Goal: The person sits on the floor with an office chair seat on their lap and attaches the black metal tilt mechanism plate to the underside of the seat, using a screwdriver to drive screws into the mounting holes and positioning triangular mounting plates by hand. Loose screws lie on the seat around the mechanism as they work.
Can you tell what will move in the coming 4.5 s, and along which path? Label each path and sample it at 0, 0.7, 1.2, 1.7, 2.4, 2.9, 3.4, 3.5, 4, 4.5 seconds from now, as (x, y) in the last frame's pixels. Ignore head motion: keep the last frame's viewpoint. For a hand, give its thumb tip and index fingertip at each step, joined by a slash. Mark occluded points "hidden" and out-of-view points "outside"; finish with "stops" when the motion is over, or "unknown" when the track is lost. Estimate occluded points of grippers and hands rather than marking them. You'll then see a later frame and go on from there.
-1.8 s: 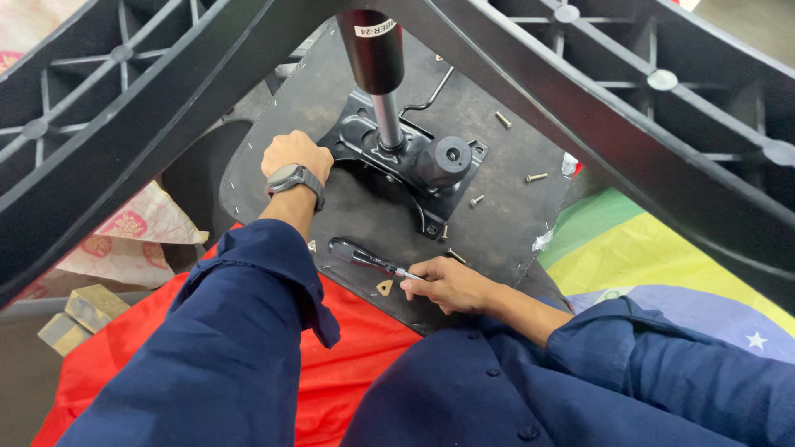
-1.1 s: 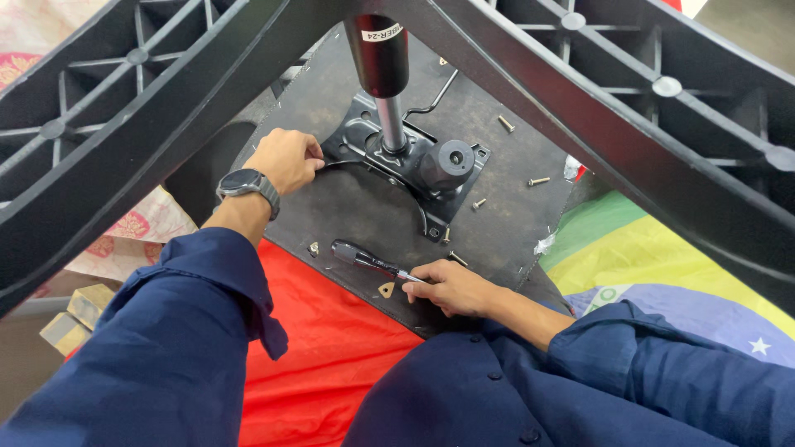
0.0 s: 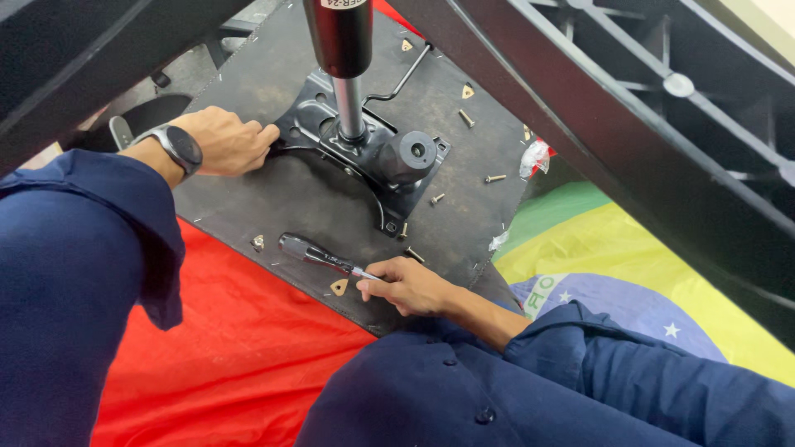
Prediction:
left hand: (265, 153)/(258, 136) (272, 142)/(258, 136) (277, 147)/(249, 160) (264, 147)/(256, 152) (270, 150)/(262, 153) (265, 136)/(258, 144) (262, 138)/(245, 143) (260, 135)/(243, 135) (270, 143)/(261, 136) (273, 141)/(252, 132)

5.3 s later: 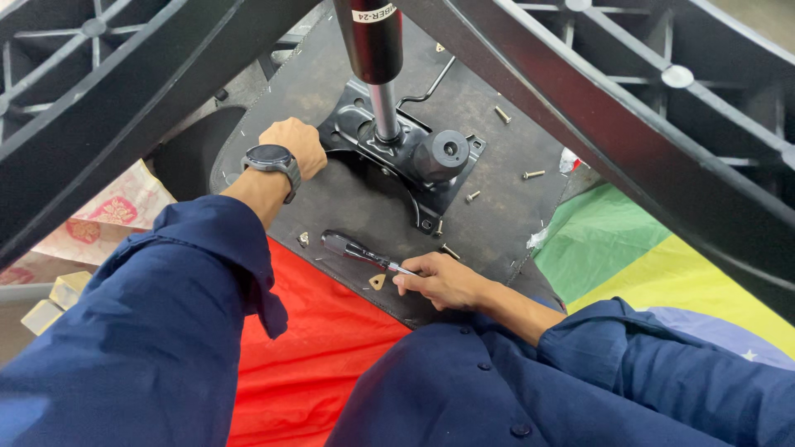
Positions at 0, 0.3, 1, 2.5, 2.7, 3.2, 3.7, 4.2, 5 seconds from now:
left hand: (309, 151)/(304, 153) (313, 147)/(298, 166) (314, 144)/(295, 167) (311, 140)/(306, 152) (314, 143)/(304, 151) (313, 145)/(302, 150) (319, 152)/(304, 143) (310, 149)/(298, 144) (319, 143)/(307, 146)

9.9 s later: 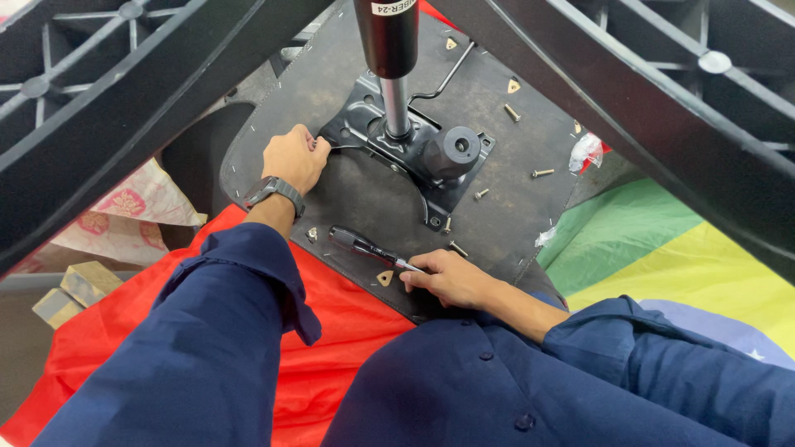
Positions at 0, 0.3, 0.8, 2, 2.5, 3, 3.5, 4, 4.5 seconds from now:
left hand: (321, 140)/(309, 150) (322, 139)/(310, 144) (324, 139)/(312, 147) (310, 125)/(300, 141) (318, 145)/(316, 139) (322, 143)/(310, 142) (313, 129)/(305, 141) (309, 138)/(299, 155) (313, 132)/(302, 157)

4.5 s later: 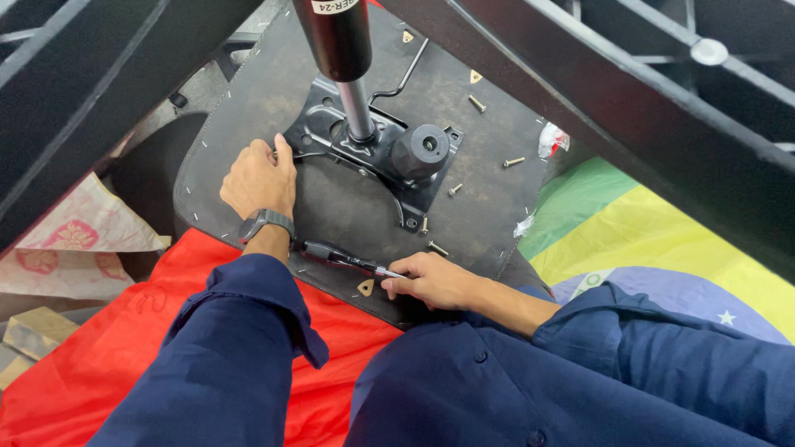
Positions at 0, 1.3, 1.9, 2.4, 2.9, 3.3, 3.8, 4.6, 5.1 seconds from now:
left hand: (279, 138)/(270, 165) (281, 141)/(276, 160) (278, 140)/(274, 161) (277, 141)/(274, 159) (280, 141)/(275, 160) (282, 136)/(275, 161) (289, 137)/(277, 142) (294, 150)/(279, 147) (294, 152)/(279, 150)

